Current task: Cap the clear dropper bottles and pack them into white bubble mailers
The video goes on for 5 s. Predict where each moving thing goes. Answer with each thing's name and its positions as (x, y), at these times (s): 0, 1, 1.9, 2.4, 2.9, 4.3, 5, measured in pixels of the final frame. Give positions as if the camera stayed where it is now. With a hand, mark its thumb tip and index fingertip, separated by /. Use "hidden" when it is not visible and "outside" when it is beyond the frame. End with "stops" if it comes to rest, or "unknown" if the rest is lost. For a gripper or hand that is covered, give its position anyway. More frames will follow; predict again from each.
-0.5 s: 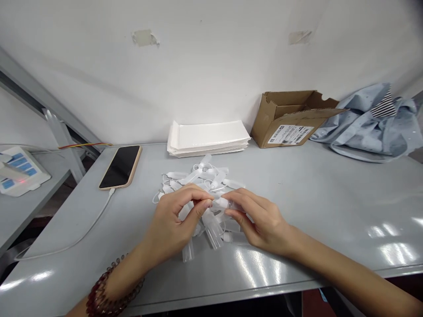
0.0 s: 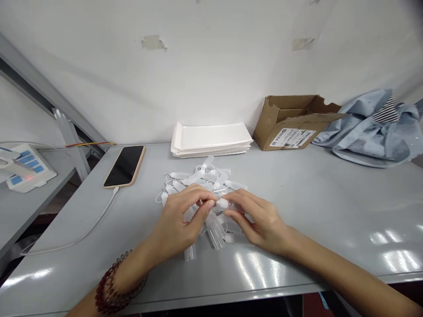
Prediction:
clear dropper bottle: (208, 165) (205, 166) (242, 181) (229, 200) (230, 201) stops
left hand: (212, 202)/(219, 207) (189, 178)/(194, 181) (205, 193)/(215, 190) (200, 191)/(204, 184) (201, 193)/(207, 189) (206, 196)/(211, 195) (207, 198)/(216, 197)
right hand: (229, 212)/(222, 202) (213, 164)/(203, 166) (233, 184)/(232, 179) (222, 208)/(222, 200) (223, 210)/(223, 200) (228, 210)/(227, 199) (228, 210)/(228, 203)

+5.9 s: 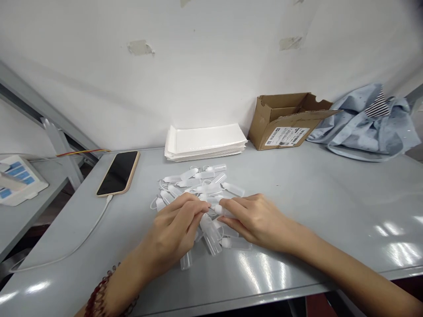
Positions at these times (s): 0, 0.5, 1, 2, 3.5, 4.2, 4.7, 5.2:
white bubble mailer: (206, 137) (206, 137) (206, 137) (202, 139) (276, 205) (286, 189) (283, 198) (281, 200)
clear dropper bottle: (225, 211) (223, 204) (215, 209) hidden hidden hidden hidden hidden
clear dropper bottle: hidden hidden hidden hidden hidden (211, 208) (216, 195) hidden
left hand: (200, 210)/(211, 212) (196, 200)/(205, 203) (181, 184)/(184, 183) (172, 180)/(179, 180) (227, 204)/(225, 199) (198, 229)/(217, 223) (218, 200)/(219, 195) (216, 193)/(223, 171)
right hand: (221, 218)/(222, 212) (220, 214)/(219, 201) (230, 195)/(227, 187) (201, 147)/(198, 135) (236, 219)/(225, 178) (257, 194)/(241, 168) (252, 203)/(232, 177) (245, 205)/(233, 171)

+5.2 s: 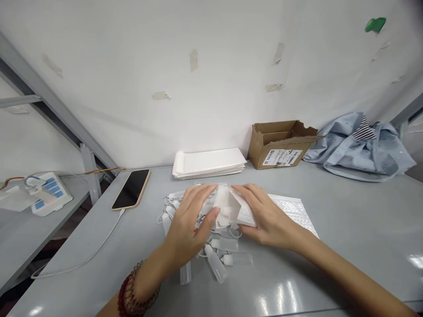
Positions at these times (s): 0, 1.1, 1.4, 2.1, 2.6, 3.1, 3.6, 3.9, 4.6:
white bubble mailer: (266, 214) (263, 211) (263, 205) (269, 196) (264, 205) (262, 207) (260, 210) (254, 211) (239, 202)
clear dropper bottle: (216, 265) (220, 213) hidden hidden hidden hidden hidden hidden hidden
clear dropper bottle: (238, 260) (238, 260) (238, 260) (246, 262) (229, 207) (223, 209) hidden hidden hidden
left hand: (214, 208)/(220, 189) (220, 217)/(223, 205) (211, 212)/(219, 204) (226, 257)/(222, 268) (207, 218)/(210, 225) (206, 215)/(208, 222) (218, 219)/(230, 213) (224, 222)/(222, 232) (221, 214)/(212, 234)
right hand: (242, 221)/(229, 189) (239, 223)/(226, 192) (246, 212)/(239, 179) (253, 202)/(249, 170) (245, 217)/(233, 187) (241, 223)/(225, 196) (242, 227)/(225, 196) (238, 225)/(228, 192) (241, 220)/(231, 220)

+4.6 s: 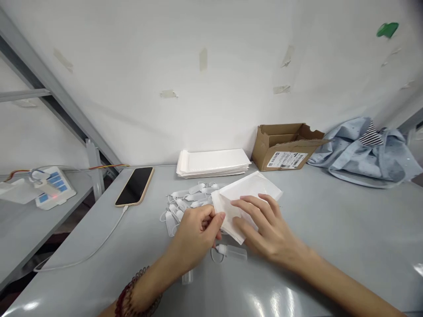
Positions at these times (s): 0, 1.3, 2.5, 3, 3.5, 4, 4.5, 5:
white bubble mailer: (245, 203) (265, 186) (256, 198) (248, 198) (266, 186) (309, 200) (289, 211) (328, 228)
left hand: (226, 214)/(217, 233) (222, 210)/(215, 187) (236, 206)/(237, 205) (227, 203)/(237, 199) (225, 199)/(233, 199) (218, 198)/(217, 188) (257, 195)/(259, 205) (265, 187)/(260, 178)
right hand: (247, 221)/(237, 220) (277, 192)/(263, 197) (256, 222)/(248, 216) (254, 216)/(291, 187) (272, 202)/(266, 172) (307, 207)/(297, 187) (277, 218)/(276, 183) (274, 191)/(270, 181)

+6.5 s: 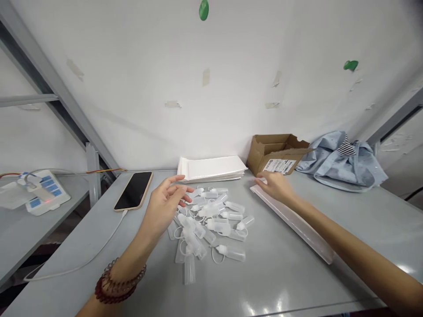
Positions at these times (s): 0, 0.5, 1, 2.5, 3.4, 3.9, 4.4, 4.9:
white bubble mailer: (212, 166) (210, 167) (209, 167) (273, 193) (255, 206) (265, 190) (263, 195) (247, 204)
clear dropper bottle: (231, 254) (231, 254) (231, 254) hidden (230, 216) hidden hidden hidden
clear dropper bottle: (219, 226) (219, 226) (219, 226) (219, 226) (219, 226) (219, 226) (214, 203) hidden
right hand: (251, 178)/(252, 177) (215, 178)/(206, 158) (215, 169)/(208, 162) (270, 198)/(258, 187) (257, 213)/(243, 199) (267, 200)/(255, 180) (264, 204)/(251, 184) (253, 214)/(240, 194)

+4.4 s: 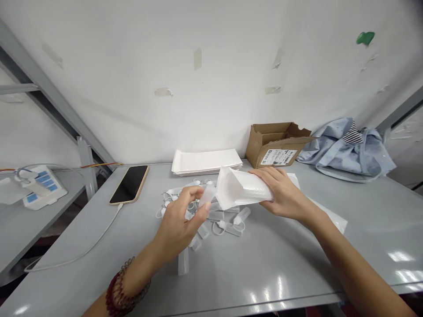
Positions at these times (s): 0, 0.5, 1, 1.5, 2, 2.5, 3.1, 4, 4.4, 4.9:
white bubble mailer: (256, 188) (241, 198) (245, 184) (241, 190) (231, 203) (234, 193) (238, 204) (249, 211) (253, 216) (264, 204)
clear dropper bottle: hidden hidden (177, 215) (177, 210) (200, 207) hidden hidden hidden hidden hidden
left hand: (207, 203)/(206, 196) (207, 211)/(211, 197) (167, 220)/(183, 215) (174, 212)/(178, 211) (193, 211)/(197, 206) (188, 196)/(196, 192) (207, 203)/(204, 228) (220, 226)/(232, 209) (211, 220)/(225, 211) (220, 222)/(205, 241)
right hand: (260, 196)/(246, 176) (249, 207)/(235, 187) (251, 196)/(242, 173) (252, 201)/(238, 178) (243, 211)/(228, 190) (248, 204)/(235, 180) (227, 217)/(219, 201) (234, 231)/(227, 235) (255, 237)/(237, 239) (225, 224)/(213, 193)

